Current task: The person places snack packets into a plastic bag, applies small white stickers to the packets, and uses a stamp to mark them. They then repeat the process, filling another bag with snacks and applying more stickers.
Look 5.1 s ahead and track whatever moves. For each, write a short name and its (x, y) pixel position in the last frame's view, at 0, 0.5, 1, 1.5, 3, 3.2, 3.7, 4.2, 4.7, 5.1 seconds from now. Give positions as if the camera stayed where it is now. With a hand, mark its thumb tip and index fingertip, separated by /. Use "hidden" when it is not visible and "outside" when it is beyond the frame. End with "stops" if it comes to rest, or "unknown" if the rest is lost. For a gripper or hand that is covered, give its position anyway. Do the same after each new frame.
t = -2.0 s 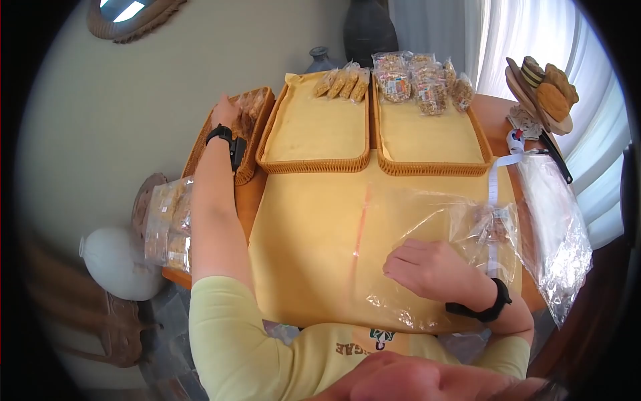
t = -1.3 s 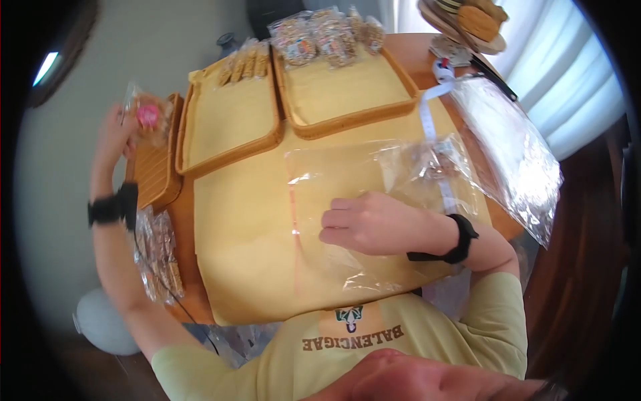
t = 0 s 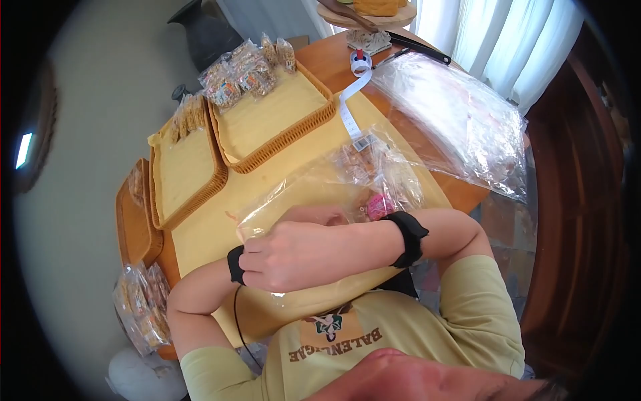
clear zip bag with red seal: (325, 206) (321, 209) (339, 229) (342, 225) (320, 213) (320, 213) (311, 221) (306, 220) (305, 223) (309, 229)
snack packet with pink label: (379, 204) (389, 196) (391, 197) stops
golden snack packet: (176, 124) (176, 124) (176, 124) (176, 124) (175, 126) (179, 120) (180, 124) (176, 130) (184, 159) (196, 196)
left hand: (351, 205)/(354, 175) (360, 216)/(377, 194) (361, 214)/(388, 197) (366, 229)/(398, 223) (170, 133)/(170, 124) (180, 124)/(181, 116) (175, 134)/(172, 126) (174, 138)/(174, 130) (171, 145)/(171, 139) (154, 145)/(149, 143)
right hand: (273, 277)/(271, 271) (258, 277)/(252, 271) (381, 279)/(369, 263) (380, 278)/(380, 272) (285, 313)/(271, 291) (281, 295)/(289, 280) (275, 296)/(292, 283) (277, 302)/(288, 289) (281, 311)/(289, 296) (284, 304)/(295, 293)

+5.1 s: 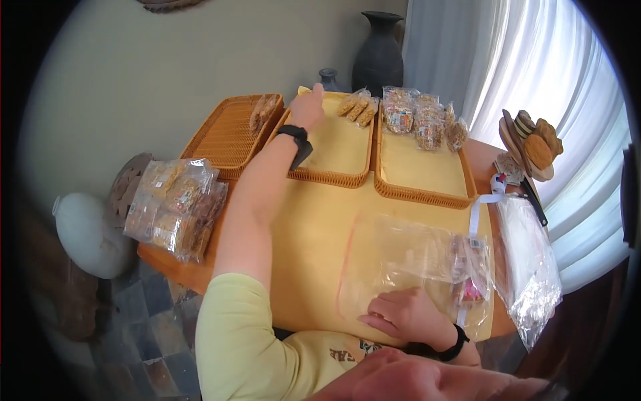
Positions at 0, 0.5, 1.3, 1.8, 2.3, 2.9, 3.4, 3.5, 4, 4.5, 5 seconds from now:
clear zip bag with red seal: (416, 276) (422, 277) (427, 294) (441, 298) (441, 303) (442, 303) (449, 311) (448, 309) (438, 279) (421, 278) (424, 282)
snack packet with pink label: (471, 291) (471, 291) (471, 291) (471, 291) (471, 291) (471, 291) (471, 291) (471, 291) (473, 269) (470, 274) (470, 274)
golden snack packet: (333, 172) (337, 266) (410, 303) (437, 315) (431, 325) (456, 340) (460, 338) (461, 337) (475, 307) stops
left hand: (318, 100)/(315, 94) (326, 253)/(340, 231) (397, 301)/(408, 292) (408, 309)/(429, 295) (407, 312)/(420, 303) (446, 338)/(462, 331) (438, 333)/(444, 333) (438, 329)/(446, 327) (454, 296)/(473, 287) (431, 303)/(465, 296) (370, 301)/(408, 284)
right hand: (364, 319)/(381, 316) (374, 324)/(388, 321) (361, 335)/(369, 331) (368, 341)/(376, 337) (361, 345)/(368, 343) (358, 341)/(367, 338) (358, 357)/(366, 352) (357, 355)/(364, 350) (376, 336)/(381, 331) (387, 344)/(386, 316) (363, 338)/(360, 313)

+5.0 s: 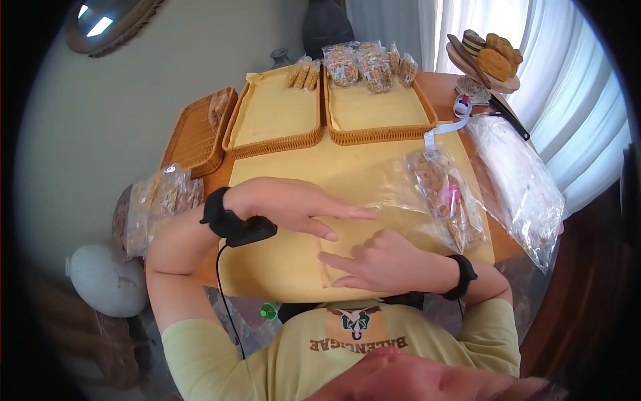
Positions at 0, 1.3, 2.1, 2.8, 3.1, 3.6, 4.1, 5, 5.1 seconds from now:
clear zip bag with red seal: (396, 216) (393, 204) (403, 201) (411, 220) (400, 219) (404, 226) (408, 225) (417, 231) (404, 228)
golden snack packet: (293, 75) (289, 77) (277, 90) (293, 219) (320, 245) (373, 220) (396, 237) (408, 249) (409, 251)
left hand: (334, 242)/(371, 218) (281, 83)/(283, 77) (277, 100)/(268, 86) (276, 230)/(309, 211) (303, 254)/(343, 233) (368, 228)/(392, 211) (371, 244)/(407, 227) (387, 266)/(411, 237) (386, 268)/(409, 237)
right hand: (343, 285)/(334, 258) (360, 256)/(375, 250) (357, 257)/(374, 252) (370, 269)/(376, 264) (368, 268)/(373, 262) (365, 272)/(368, 268) (355, 281)/(359, 275) (398, 278)/(389, 261) (436, 249)/(436, 230)

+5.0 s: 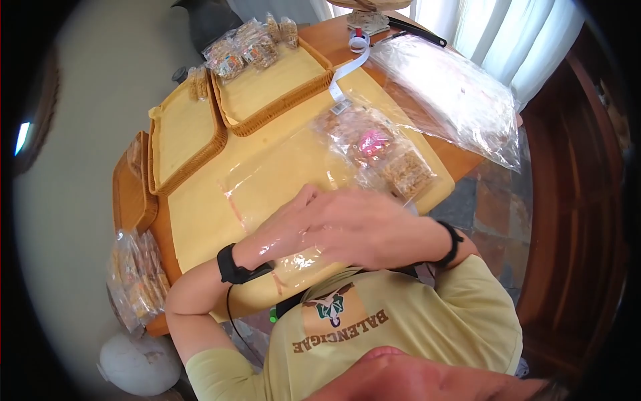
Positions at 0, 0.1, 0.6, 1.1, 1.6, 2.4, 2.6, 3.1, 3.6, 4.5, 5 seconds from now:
clear zip bag with red seal: (325, 195) (320, 194) (317, 200) (311, 186) (311, 174) (315, 185) (295, 199) (301, 195) (304, 195) (314, 200) (310, 193)
mixed grain snack packet: (259, 53) (259, 53) (259, 53) (259, 53) (281, 53) (292, 57) (234, 54) (223, 229) (227, 214) (318, 177) (321, 168)
left hand: (330, 237)/(341, 197) (331, 239)/(340, 198) (309, 240)/(319, 201) (241, 65)/(234, 50) (280, 60)/(258, 57) (293, 62)/(282, 60) (233, 61)/(211, 60) (208, 225)/(207, 208) (209, 214)/(215, 195) (300, 203)/(304, 169) (289, 195)/(306, 171)
right hand: (329, 252)/(304, 241) (368, 200)/(357, 181) (387, 209)/(377, 179) (303, 253)/(270, 242) (286, 258)/(283, 239) (286, 233)/(279, 229) (281, 238)/(265, 235) (286, 231)/(280, 226) (292, 253)/(277, 249) (305, 275)/(299, 269) (297, 234)/(275, 227)

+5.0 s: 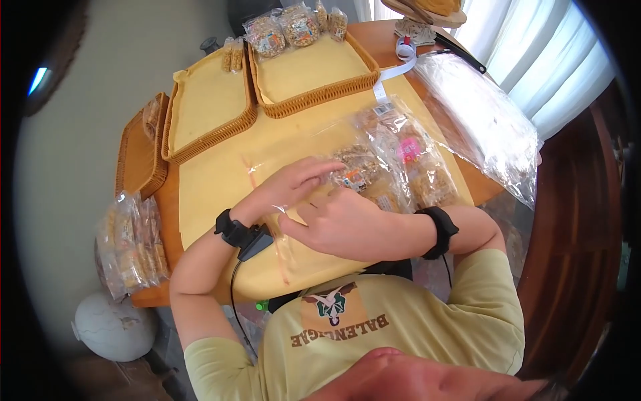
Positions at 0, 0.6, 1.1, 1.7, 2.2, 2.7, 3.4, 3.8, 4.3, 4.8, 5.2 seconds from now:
clear zip bag with red seal: (346, 190) (350, 188) (343, 189) (365, 177) (353, 180) (333, 193) (344, 190) (353, 173) (351, 169) (348, 167) (344, 167)
round grain snack packet: (338, 24) (338, 24) (338, 24) (342, 20) (326, 11) (219, 208) (302, 162) (323, 139) (334, 128) (340, 133) (335, 136)
left hand: (318, 188)/(341, 168) (302, 200)/(321, 187) (229, 170)/(240, 161) (354, 25)/(347, 9) (328, 20)/(322, 15) (197, 208)/(195, 169) (284, 156)/(292, 143) (308, 149)/(300, 120) (326, 143)/(310, 110) (335, 149)/(329, 115) (322, 135)/(324, 121)
right hand: (323, 230)/(302, 219) (348, 252)/(306, 208) (401, 204)/(386, 157) (398, 190)/(372, 152) (401, 186)/(374, 151) (329, 226)/(305, 199) (288, 231)/(299, 218) (305, 211)/(300, 195) (364, 144)/(352, 117) (360, 150)/(337, 119) (356, 154)/(334, 122)

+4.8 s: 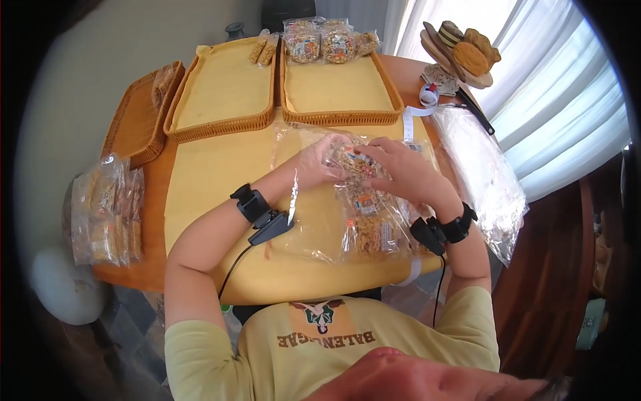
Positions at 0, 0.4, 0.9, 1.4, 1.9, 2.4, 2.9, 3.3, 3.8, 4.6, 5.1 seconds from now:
clear zip bag with red seal: (356, 195) (354, 196) (358, 195) (364, 194) (366, 196) (370, 203) (374, 213) (364, 224) (362, 221) (353, 222) (349, 227)
round grain snack packet: (353, 160) (348, 160) (340, 148) (351, 156) (358, 155) (356, 161) (371, 175) (358, 179) (362, 183) (336, 176) (316, 185)
left hand: (349, 175)/(349, 140) (342, 160)/(344, 145) (318, 149)/(331, 135) (328, 151)/(341, 144) (344, 151)/(345, 144) (336, 155)/(340, 144) (356, 182)/(359, 159) (344, 178)/(342, 165) (328, 204)/(353, 183) (318, 211)/(341, 197) (308, 214)/(336, 193)
right hand: (372, 183)/(359, 148) (370, 187)/(358, 151) (386, 173)/(381, 139) (321, 207)/(310, 188) (308, 242)/(303, 211) (302, 251)/(302, 244) (308, 277)/(311, 271) (333, 295)/(329, 286) (340, 299)/(336, 290) (372, 300)/(368, 297) (370, 301)/(367, 299)

